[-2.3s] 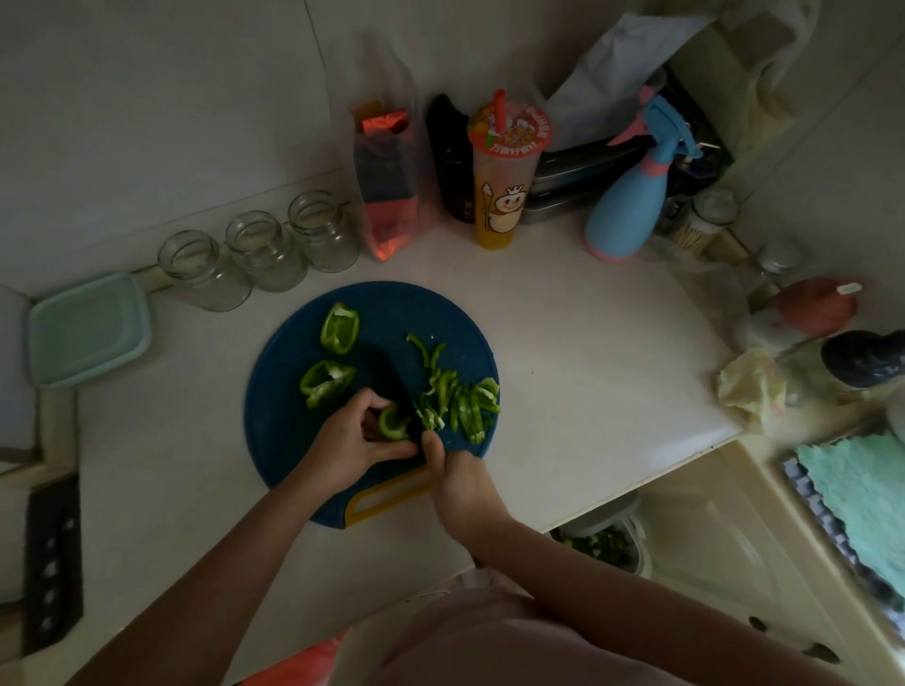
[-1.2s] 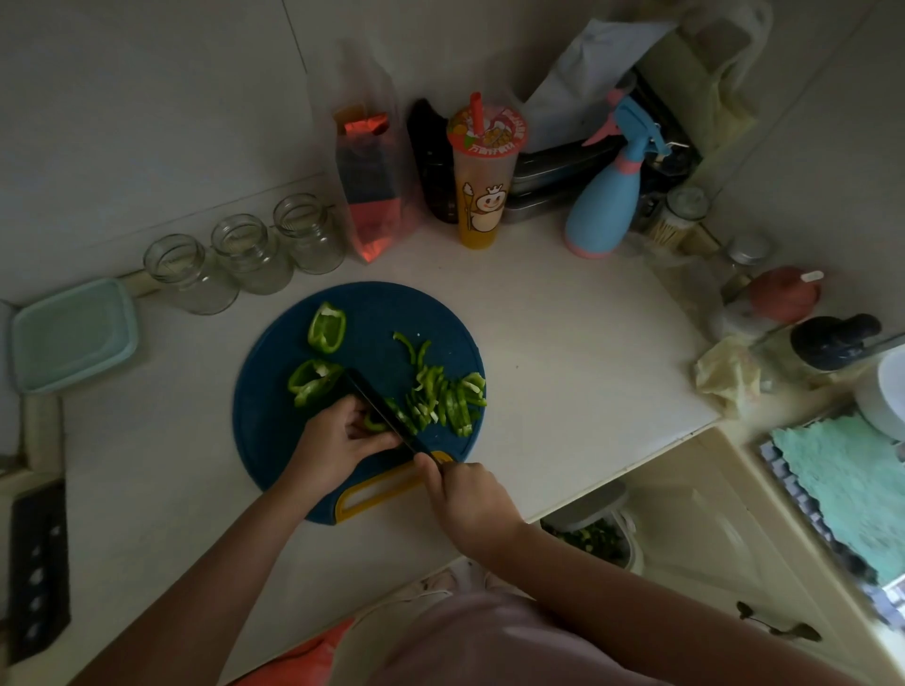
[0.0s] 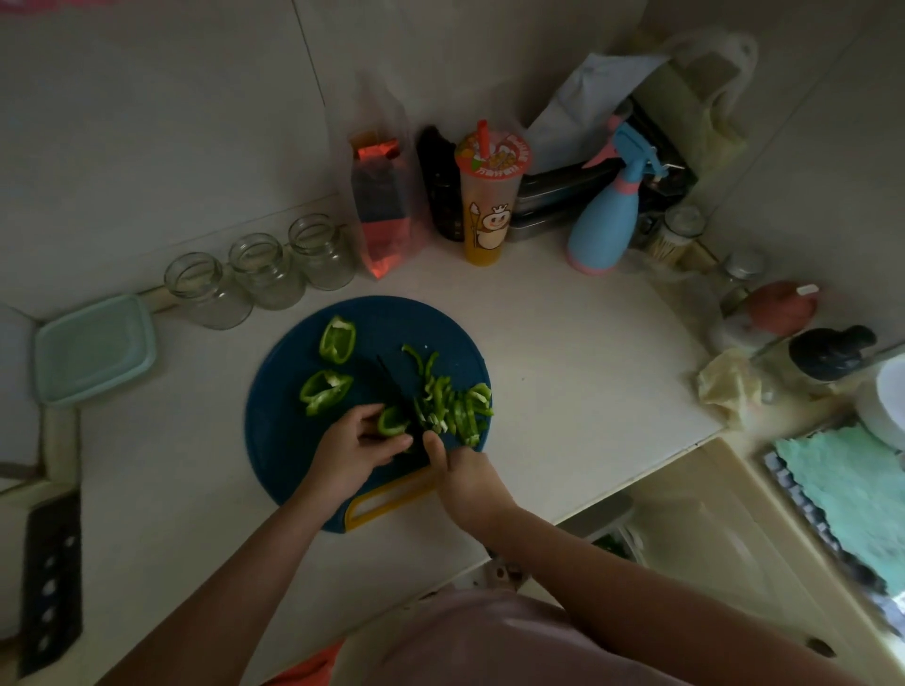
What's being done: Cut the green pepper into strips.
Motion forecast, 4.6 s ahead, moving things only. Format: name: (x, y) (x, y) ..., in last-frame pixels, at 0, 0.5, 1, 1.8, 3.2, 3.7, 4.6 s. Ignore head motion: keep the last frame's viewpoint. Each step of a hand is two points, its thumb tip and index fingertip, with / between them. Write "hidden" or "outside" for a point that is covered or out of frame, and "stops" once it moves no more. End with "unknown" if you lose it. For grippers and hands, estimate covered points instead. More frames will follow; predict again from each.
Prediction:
black kitchen knife: (410, 405) (406, 415) (397, 383) (415, 416) (394, 420) (397, 419) (409, 438)
green pepper piece: (392, 421) (398, 430) (396, 444) (385, 419) (381, 419) (373, 421) (381, 431)
left hand: (409, 440)/(397, 416) (422, 450)/(403, 420) (423, 467)/(408, 434) (402, 436)/(385, 406) (397, 441)/(379, 410) (386, 425)/(371, 410) (391, 438)/(376, 421)
right hand: (426, 433)/(439, 480) (428, 446)/(443, 491) (412, 401)/(413, 456) (430, 437)/(458, 493) (407, 442)/(420, 488) (412, 440)/(421, 482) (424, 459)/(446, 516)

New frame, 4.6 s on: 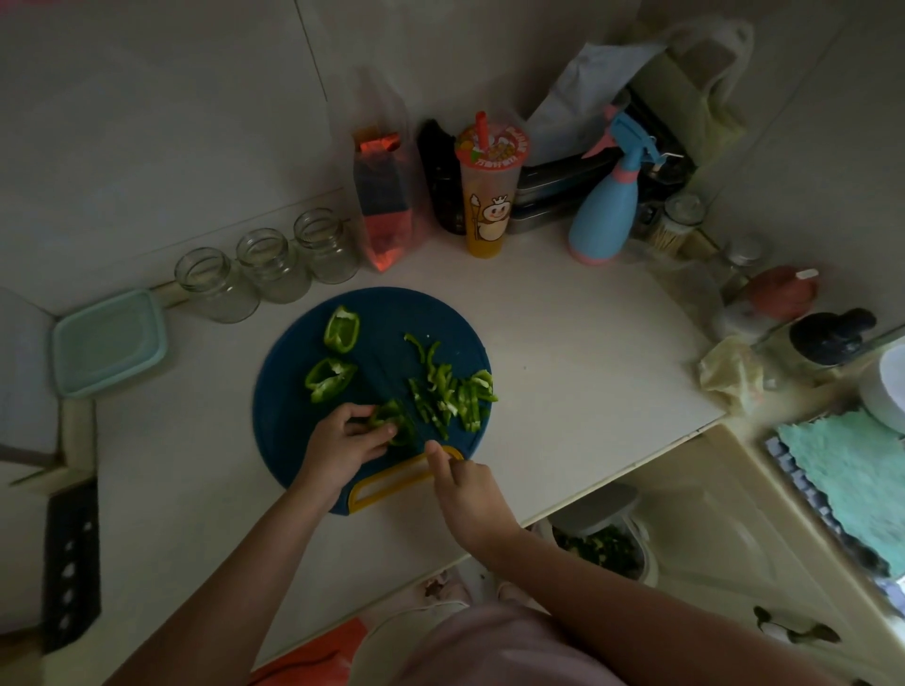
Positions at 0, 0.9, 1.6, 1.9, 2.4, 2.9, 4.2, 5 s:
black kitchen knife: (412, 423) (402, 426) (394, 411) (398, 384) (411, 403) (393, 415) (411, 393) (402, 419)
right hand: (426, 443)/(449, 498) (420, 453)/(444, 504) (409, 434)/(426, 469) (411, 406)/(413, 453) (420, 422)/(447, 473) (413, 439)/(439, 484) (423, 410)/(420, 463) (417, 436)/(444, 487)

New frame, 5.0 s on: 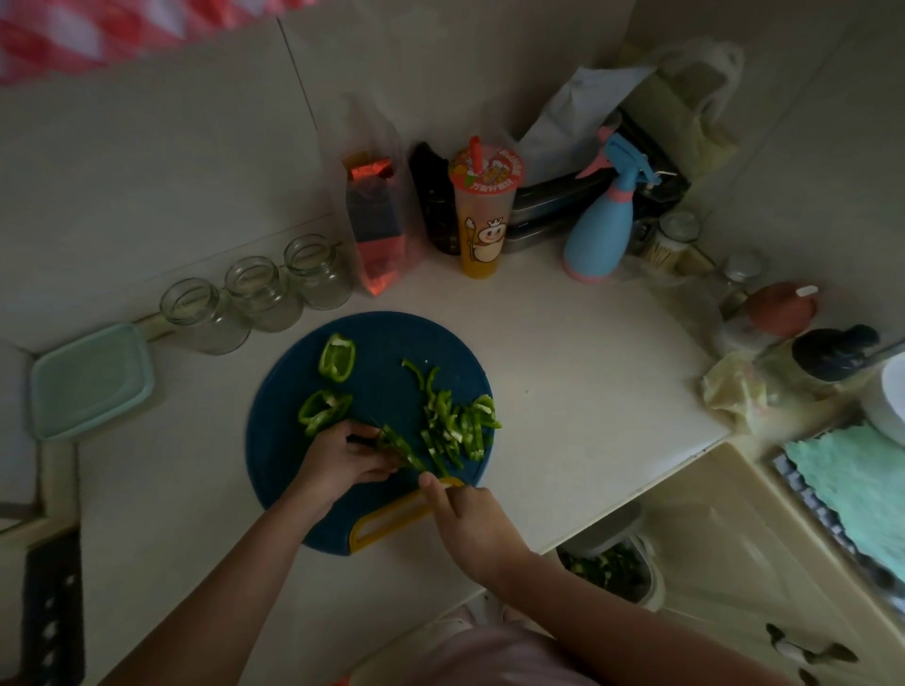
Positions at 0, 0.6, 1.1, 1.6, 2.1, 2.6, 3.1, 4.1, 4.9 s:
black kitchen knife: (404, 455) (406, 449) (400, 437) (397, 434) (398, 424) (410, 438) (411, 451) (409, 457) (404, 446)
right hand: (421, 472)/(451, 526) (421, 470)/(449, 523) (416, 458)/(435, 517) (415, 459)/(429, 509) (411, 445)/(420, 506) (427, 455)/(436, 520) (426, 472)/(438, 538) (424, 486)/(438, 536) (421, 465)/(433, 519)

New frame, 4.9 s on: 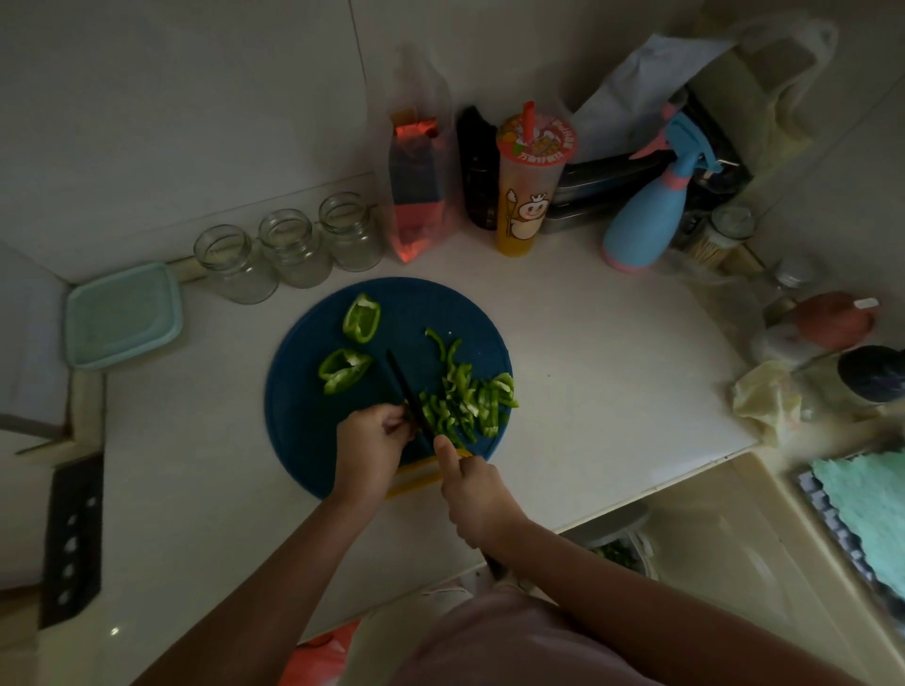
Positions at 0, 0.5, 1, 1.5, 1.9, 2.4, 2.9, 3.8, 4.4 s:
black kitchen knife: (421, 414) (417, 408) (408, 385) (423, 415) (425, 404) (441, 360) (411, 370) (395, 438) (399, 441)
green pepper piece: (410, 417) (410, 417) (400, 409) (391, 400) (395, 408) hidden hidden hidden hidden
green pepper piece: (344, 369) (344, 369) (344, 369) (344, 369) (344, 369) (360, 362) (349, 376) (378, 429) (368, 438)
left hand: (408, 422)/(407, 412) (407, 421)/(403, 406) (409, 416)/(402, 404) (391, 409)/(392, 413) (398, 419)/(393, 426) (345, 350)/(349, 345) (355, 404)/(343, 355) (390, 452)/(364, 428) (394, 445)/(370, 459)
right hand: (436, 435)/(443, 489) (429, 422)/(437, 481) (420, 396)/(418, 451) (438, 435)/(436, 481) (443, 422)/(450, 485) (456, 374)/(466, 434) (427, 387)/(445, 449) (416, 457)/(446, 502) (435, 461)/(443, 493)

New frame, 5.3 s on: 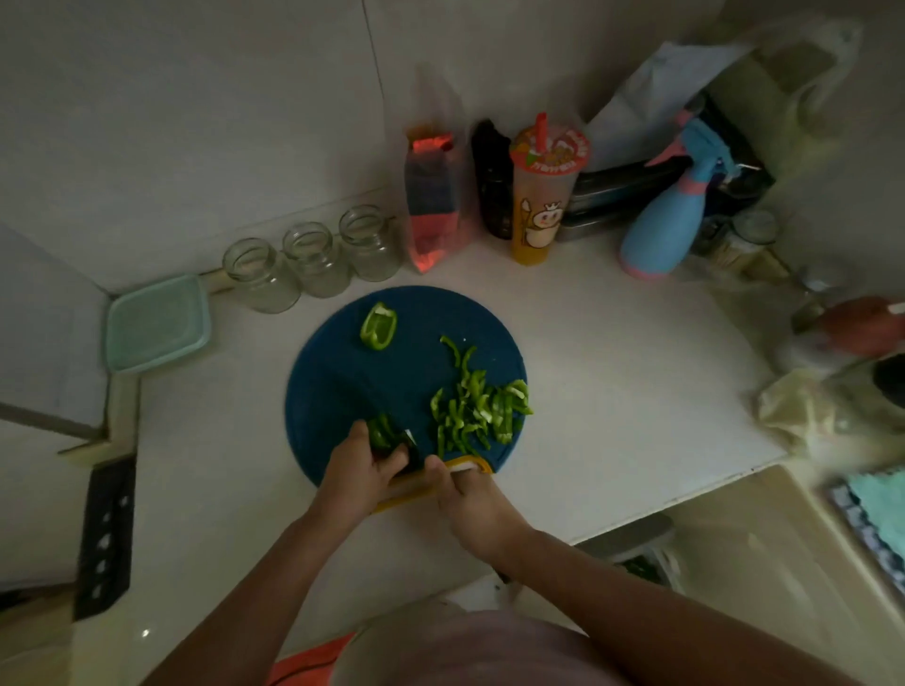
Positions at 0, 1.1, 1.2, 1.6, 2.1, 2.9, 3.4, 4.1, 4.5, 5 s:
black kitchen knife: (404, 438) (393, 420) (392, 413) (394, 413) (386, 439) (375, 428) (372, 422) (378, 438) (372, 436) (370, 437)
green pepper piece: (385, 434) (384, 434) (382, 434) (373, 435) (371, 437) (366, 434) (364, 430) (362, 431) stops
left hand: (405, 443)/(379, 444) (405, 443)/(379, 449) (408, 443)/(382, 449) (396, 452)/(378, 432) (389, 449)/(364, 444) (387, 443)/(365, 440) (382, 440)/(361, 439) (376, 442)/(357, 439) (371, 440)/(357, 440) (374, 445)/(366, 441)
right hand: (428, 458)/(443, 497) (414, 486)/(441, 439) (431, 441)/(444, 415) (409, 430)/(434, 485) (410, 459)/(433, 511) (396, 455)/(415, 506) (386, 444)/(399, 487) (399, 458)/(423, 513) (394, 462)/(410, 516) (387, 463)/(403, 511)

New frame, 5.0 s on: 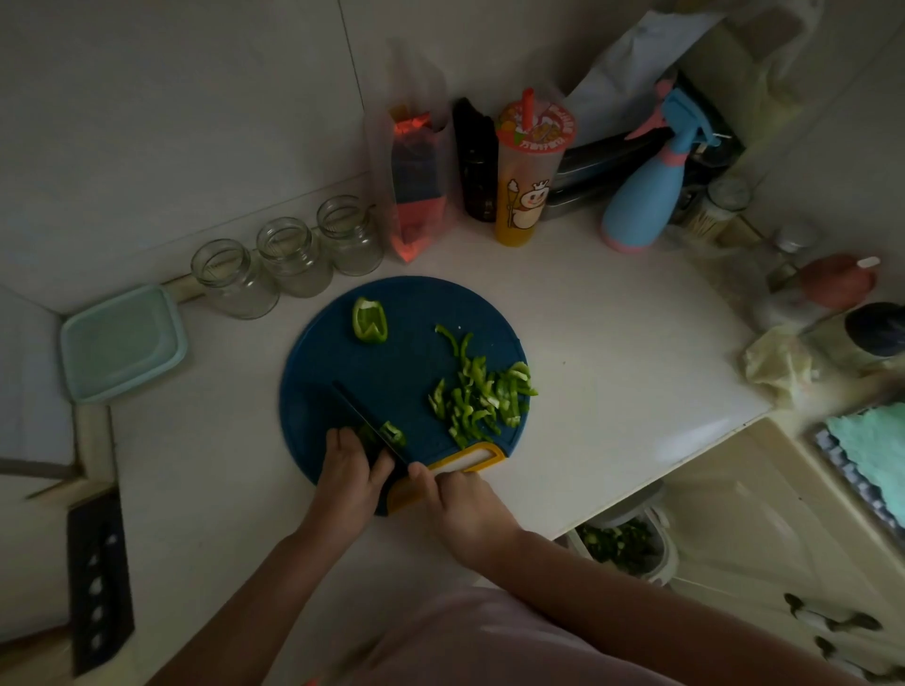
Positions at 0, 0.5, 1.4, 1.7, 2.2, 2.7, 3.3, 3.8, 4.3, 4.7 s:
black kitchen knife: (383, 438) (367, 401) (384, 447) (377, 450) (371, 445) (362, 425) (396, 418) (380, 459) (368, 454) (361, 441)
green pepper piece: (368, 438) (372, 446) (368, 448) (368, 454) (367, 460) (370, 455) (377, 452) (365, 455) stops
left hand: (385, 446)/(375, 442) (391, 458)/(372, 427) (374, 456)/(366, 457) (373, 461)/(362, 461) (365, 465)/(355, 474) (365, 475)/(365, 471) (372, 467)/(365, 457) (375, 455)/(361, 449) (373, 456)/(361, 451) (371, 461)/(363, 456)
right hand: (408, 463)/(425, 508) (385, 418)/(402, 465) (420, 472)/(455, 519) (415, 477)/(445, 525) (402, 472)/(424, 509) (387, 444)/(408, 478) (418, 433)/(457, 484) (416, 492)/(457, 536) (402, 483)/(435, 520) (389, 468)/(426, 509)

